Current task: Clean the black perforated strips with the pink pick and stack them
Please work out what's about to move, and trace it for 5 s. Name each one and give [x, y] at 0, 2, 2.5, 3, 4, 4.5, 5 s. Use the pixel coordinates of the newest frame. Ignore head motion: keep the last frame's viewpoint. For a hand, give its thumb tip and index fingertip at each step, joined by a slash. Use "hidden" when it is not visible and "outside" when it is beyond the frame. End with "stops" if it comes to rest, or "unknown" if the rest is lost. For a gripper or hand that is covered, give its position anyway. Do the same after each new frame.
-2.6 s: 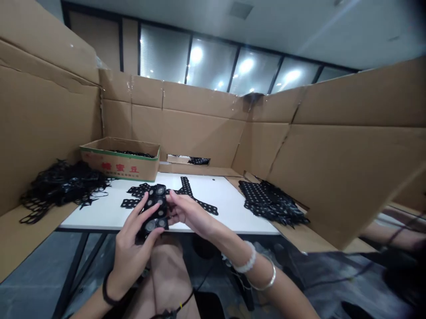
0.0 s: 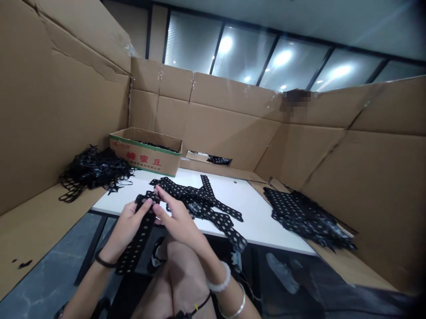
black perforated strip: hidden hidden hidden [259, 195] [138, 241] [168, 207] [187, 185]
black perforated strip: hidden hidden hidden [262, 195] [154, 244] [212, 245] [266, 246]
right hand: [153, 207]/[153, 189] [258, 222]/[251, 224] [280, 212]/[282, 207] [268, 178]/[265, 186] [160, 228]/[158, 225] unknown

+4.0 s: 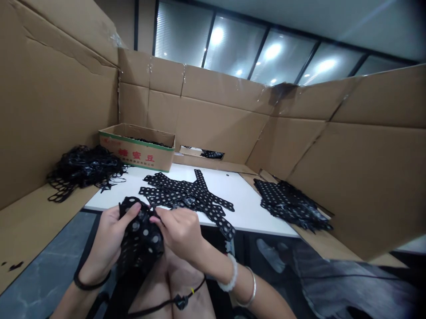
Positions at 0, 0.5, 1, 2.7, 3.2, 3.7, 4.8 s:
black perforated strip: [133, 234] [162, 200] [180, 178] hidden hidden hidden hidden
black perforated strip: [149, 236] [204, 233] [253, 230] [339, 212] hidden hidden hidden
black perforated strip: hidden hidden hidden hidden hidden [270, 191] [192, 199]

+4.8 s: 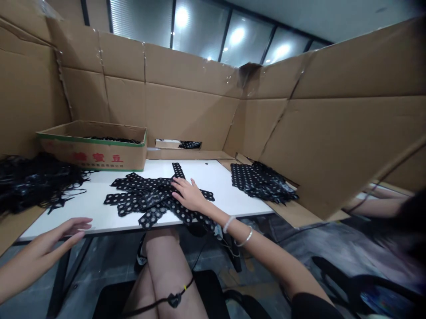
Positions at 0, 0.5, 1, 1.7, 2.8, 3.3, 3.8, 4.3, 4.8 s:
black perforated strip: [170, 197] [162, 202] [162, 202] hidden hidden hidden hidden hidden hidden
black perforated strip: hidden hidden [238, 171] [103, 258] outside [79, 258] [84, 248] [35, 242] [36, 240]
black perforated strip: hidden hidden [241, 171] [121, 241] [247, 170] [155, 196] hidden hidden hidden
right hand: [173, 193]/[170, 184] [236, 185]/[240, 181] [239, 174]/[240, 178] [130, 206]/[126, 226] [266, 156]/[261, 163] [140, 190]/[142, 188] [113, 212]/[118, 221] [213, 214]/[215, 220] unknown

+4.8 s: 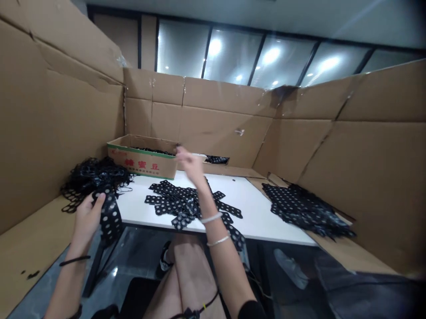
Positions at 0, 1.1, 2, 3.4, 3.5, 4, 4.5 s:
stack of black perforated strips: [186, 204] [186, 204] [194, 207] [198, 207] [199, 207] [197, 206] [200, 208]
left hand: [104, 193]/[105, 195] [172, 180]/[167, 176] [169, 205]/[172, 199] [184, 190]/[181, 184] [181, 193]/[178, 189] stops

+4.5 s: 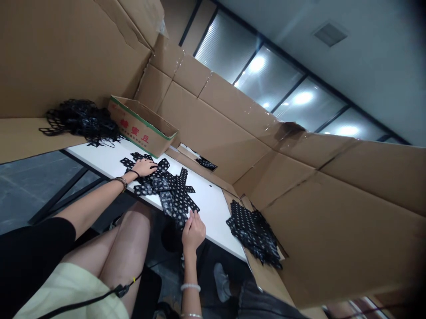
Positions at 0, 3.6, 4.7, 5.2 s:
left hand: [158, 168]/[159, 166] [186, 186]/[181, 187] unknown
right hand: [190, 218]/[191, 210] [222, 192]/[205, 201] [234, 217]/[236, 208] [233, 221]/[233, 220]

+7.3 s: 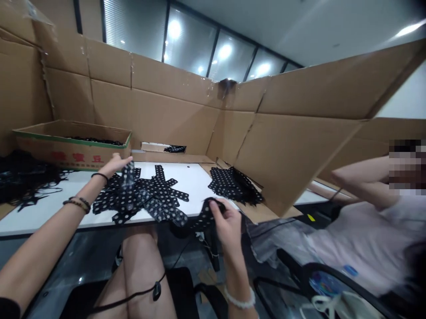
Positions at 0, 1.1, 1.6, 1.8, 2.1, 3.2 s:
black perforated strip: [196, 220] hidden [205, 195] [180, 161] [168, 183] hidden
stack of black perforated strips: [141, 196] [141, 196] [141, 196] [141, 196] [141, 196] [142, 187]

